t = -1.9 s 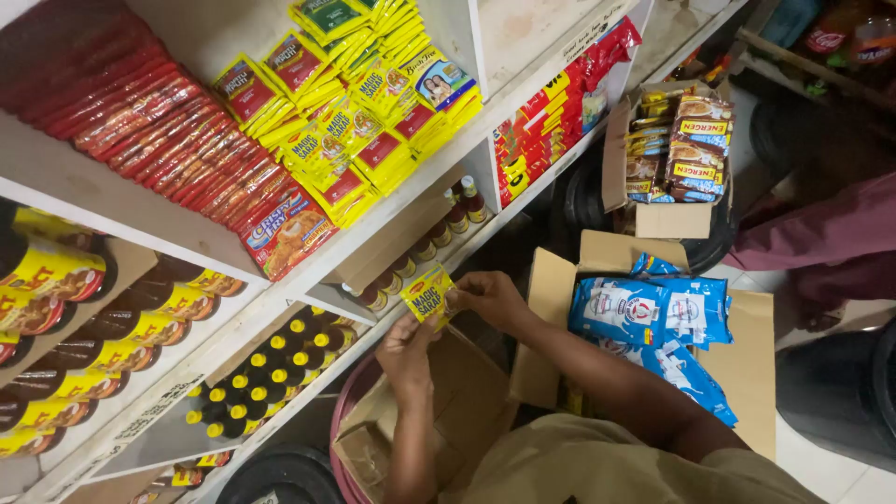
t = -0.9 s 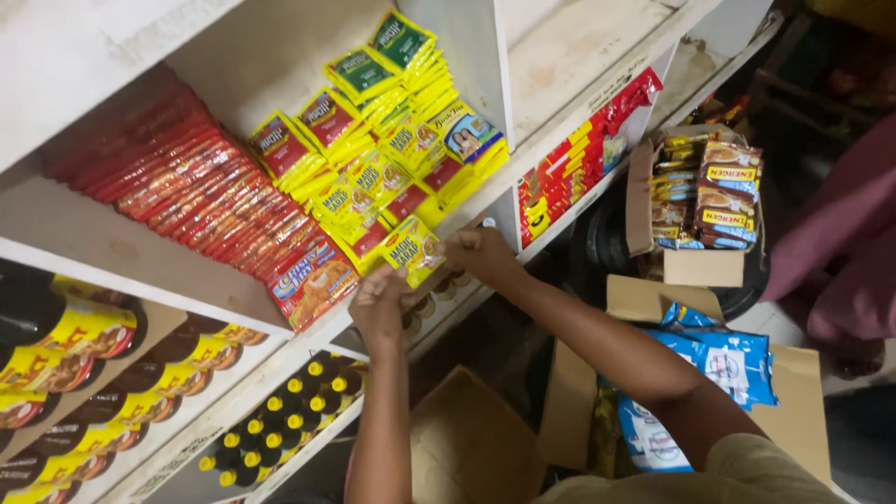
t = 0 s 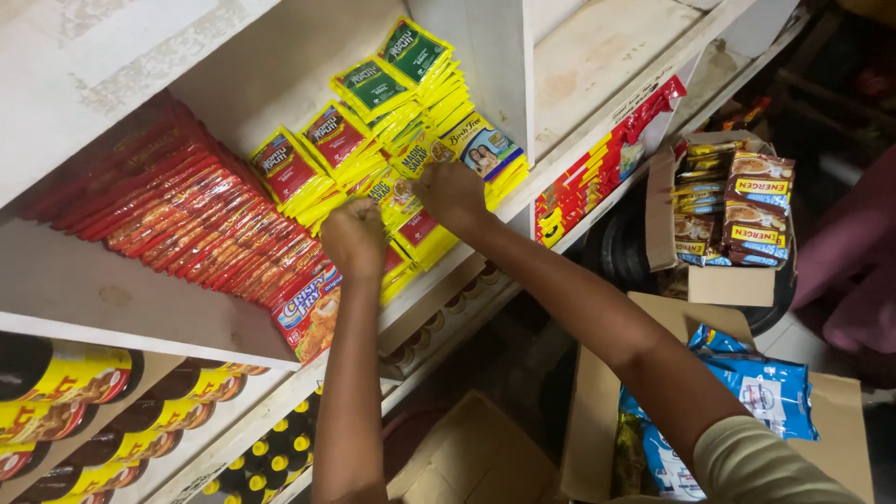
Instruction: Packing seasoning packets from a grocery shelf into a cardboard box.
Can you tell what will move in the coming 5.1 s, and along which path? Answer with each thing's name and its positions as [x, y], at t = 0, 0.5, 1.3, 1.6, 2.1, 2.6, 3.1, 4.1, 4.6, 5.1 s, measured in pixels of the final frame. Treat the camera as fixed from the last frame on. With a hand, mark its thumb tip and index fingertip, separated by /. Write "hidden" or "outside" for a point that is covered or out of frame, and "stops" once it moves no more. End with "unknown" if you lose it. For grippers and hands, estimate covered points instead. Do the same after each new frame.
yellow Magic Sarap seasoning packet: hidden hidden hidden hidden hidden hidden hidden [590, 406] [554, 392] [545, 395]
left hand: [372, 207]/[370, 202] [371, 209]/[376, 207] [439, 271]/[434, 267] [540, 369]/[532, 359] [585, 428]/[582, 419] [591, 437]/[589, 427] [585, 435]/[584, 425] [576, 411]/[576, 403] [543, 405]/[542, 399] [533, 404]/[531, 399]
right hand: [406, 183]/[427, 191] [400, 186]/[426, 185] [460, 238]/[481, 236] [549, 319]/[555, 311] [611, 397]/[612, 398] [603, 421]/[607, 411] [597, 426]/[603, 414] [595, 420]/[588, 390] [566, 402]/[556, 387] [554, 403]/[544, 393]

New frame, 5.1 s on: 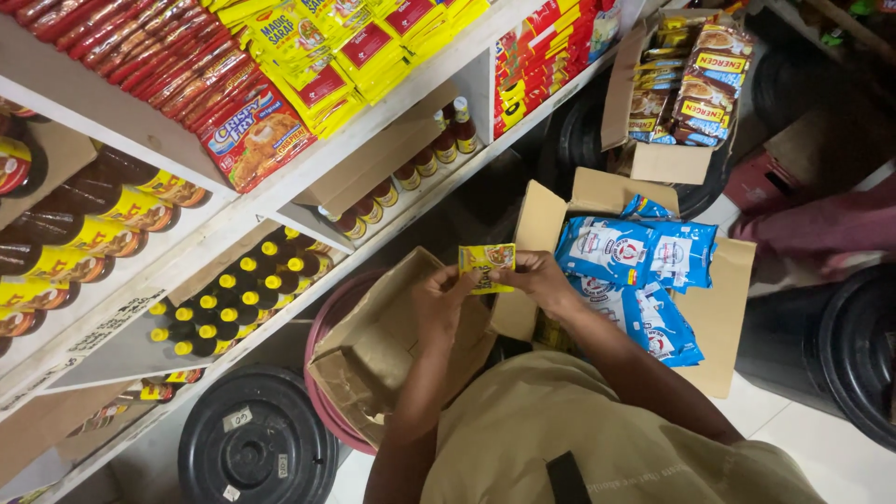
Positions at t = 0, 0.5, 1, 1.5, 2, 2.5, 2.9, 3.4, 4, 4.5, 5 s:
yellow Magic Sarap seasoning packet: [487, 267] [483, 273] [482, 279] [469, 265] [465, 286] [458, 290] [468, 266] [463, 260] [461, 250] [467, 281] [484, 317]
left hand: [475, 273]/[473, 271] [471, 278]/[468, 275] [473, 281]/[469, 276] [460, 276]/[448, 262] [467, 278]/[462, 269] [466, 278]/[454, 268] [471, 284]/[465, 272] [470, 281]/[464, 271] [450, 270]/[456, 261] [438, 270]/[440, 259] [477, 319]/[479, 298]
right hand: [494, 274]/[486, 266] [488, 266]/[485, 271] [488, 272]/[483, 271] [479, 279]/[474, 273] [480, 293]/[481, 293] [473, 299]/[478, 304] [483, 277]/[482, 280] [482, 273]/[483, 280] [480, 261]/[494, 266] [488, 286]/[491, 289] [486, 289]/[487, 288]

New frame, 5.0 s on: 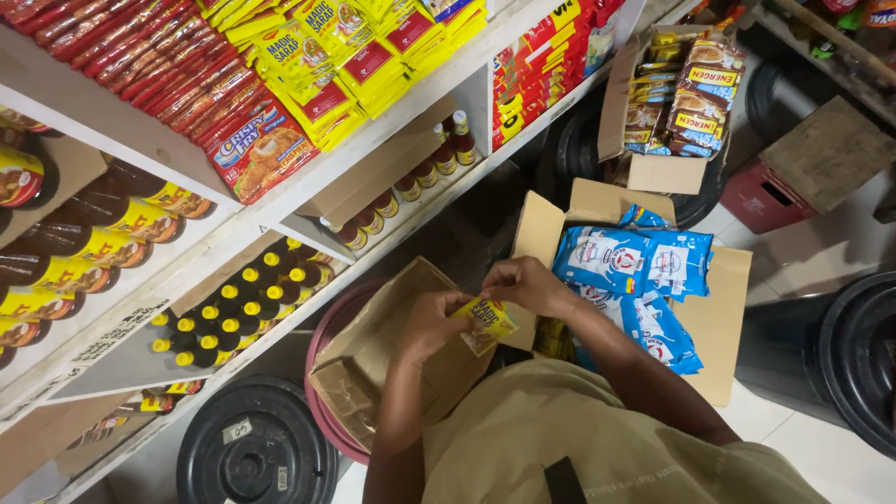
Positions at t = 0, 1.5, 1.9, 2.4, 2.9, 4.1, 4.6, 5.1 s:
yellow Magic Sarap seasoning packet: [484, 322] [460, 295] [464, 280] [442, 259] [434, 268] [371, 157] [322, 78] [322, 80]
left hand: [477, 325]/[479, 304] [457, 284]/[456, 280] [468, 290]/[463, 279] [443, 277]/[439, 268] [433, 262]/[432, 257] [357, 182]/[354, 181] [305, 99]/[303, 100] [303, 96]/[299, 101]
right hand: [486, 295]/[487, 294] [476, 297]/[482, 305] [482, 282]/[485, 289] [461, 267]/[468, 276] [453, 267]/[457, 274] [398, 159]/[409, 174] [355, 78]/[375, 100] [346, 79]/[363, 86]

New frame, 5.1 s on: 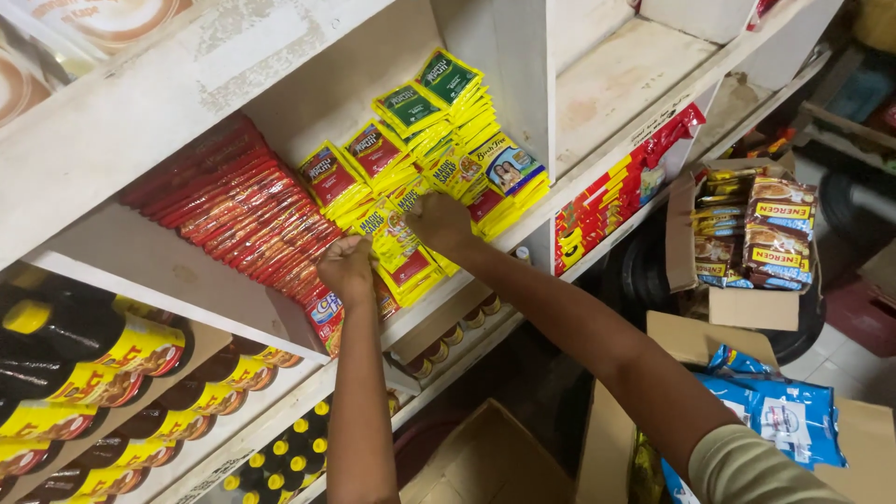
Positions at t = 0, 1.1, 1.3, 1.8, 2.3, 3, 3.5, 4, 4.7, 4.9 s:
yellow Magic Sarap seasoning packet: hidden hidden hidden hidden [589, 416] [553, 387] [540, 398] [516, 379] [519, 379] [520, 390]
left hand: [366, 236]/[363, 240] [464, 323]/[461, 329] [524, 367]/[522, 372] [560, 405]/[561, 412] [541, 402]/[545, 407] [547, 400]/[542, 391] [520, 401]/[551, 409] [503, 393]/[497, 376] [516, 399]/[507, 387] [507, 401]/[502, 386]
right hand: [403, 219]/[416, 223] [519, 284]/[535, 277] [586, 347]/[592, 339] [603, 431]/[605, 422] [592, 422]/[590, 416] [559, 379]/[552, 381] [553, 402]/[545, 395] [541, 385]/[529, 386] [531, 398]/[530, 401] [534, 388]/[537, 369]

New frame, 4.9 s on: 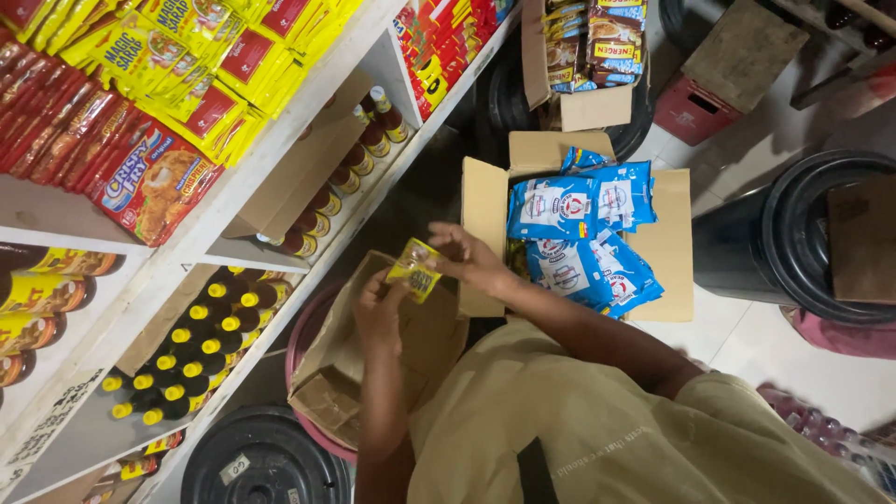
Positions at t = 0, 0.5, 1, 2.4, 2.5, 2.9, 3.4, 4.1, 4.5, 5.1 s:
yellow Magic Sarap seasoning packet: [416, 269] [422, 277] [418, 268] [375, 251] [374, 251] [360, 217] [312, 104] outside outside outside
left hand: [404, 282]/[397, 269] [398, 275]/[387, 259] [412, 280]/[410, 278] [376, 265]/[373, 262] [374, 264]/[372, 262] [350, 236]/[351, 232] [299, 133]/[284, 135] [273, 35]/[273, 32] [268, 31]/[268, 28] [286, 63]/[285, 56]
right hand: [427, 263]/[429, 244] [430, 269]/[430, 272] [426, 253]/[423, 256] [404, 247]/[406, 256] [402, 245]/[406, 253] [390, 211]/[398, 222] [354, 100]/[356, 114] outside/[337, 6] outside [341, 9]/[357, 15]

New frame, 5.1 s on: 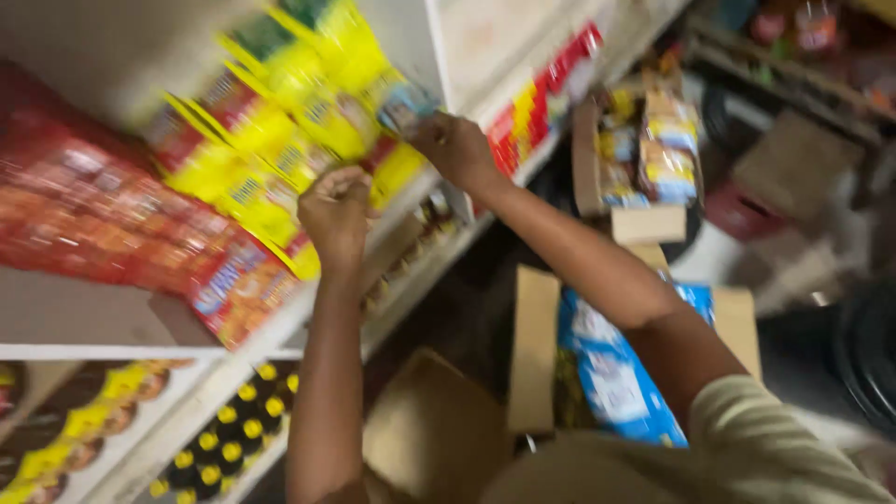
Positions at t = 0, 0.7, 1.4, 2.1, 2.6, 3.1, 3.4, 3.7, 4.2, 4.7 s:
yellow Magic Sarap seasoning packet: hidden hidden hidden [539, 361] [505, 360] [494, 369] [485, 337] [478, 340] [480, 345] [460, 346]
left hand: [361, 178]/[360, 172] [510, 363]/[513, 357] [516, 373]/[516, 367] [501, 362]/[507, 367] [484, 353]/[486, 346] [493, 362]/[490, 349] [492, 361]/[486, 353] [484, 358]/[480, 350] [480, 366]/[474, 355] [452, 347]/[449, 347]
right hand: [411, 135]/[423, 138] [529, 355]/[538, 354] [540, 382]/[546, 378] [542, 362]/[541, 359] [538, 361]/[520, 362] [503, 366]/[493, 360] [500, 342]/[496, 343] [491, 356]/[483, 350] [483, 333]/[477, 336] [473, 352]/[474, 352]

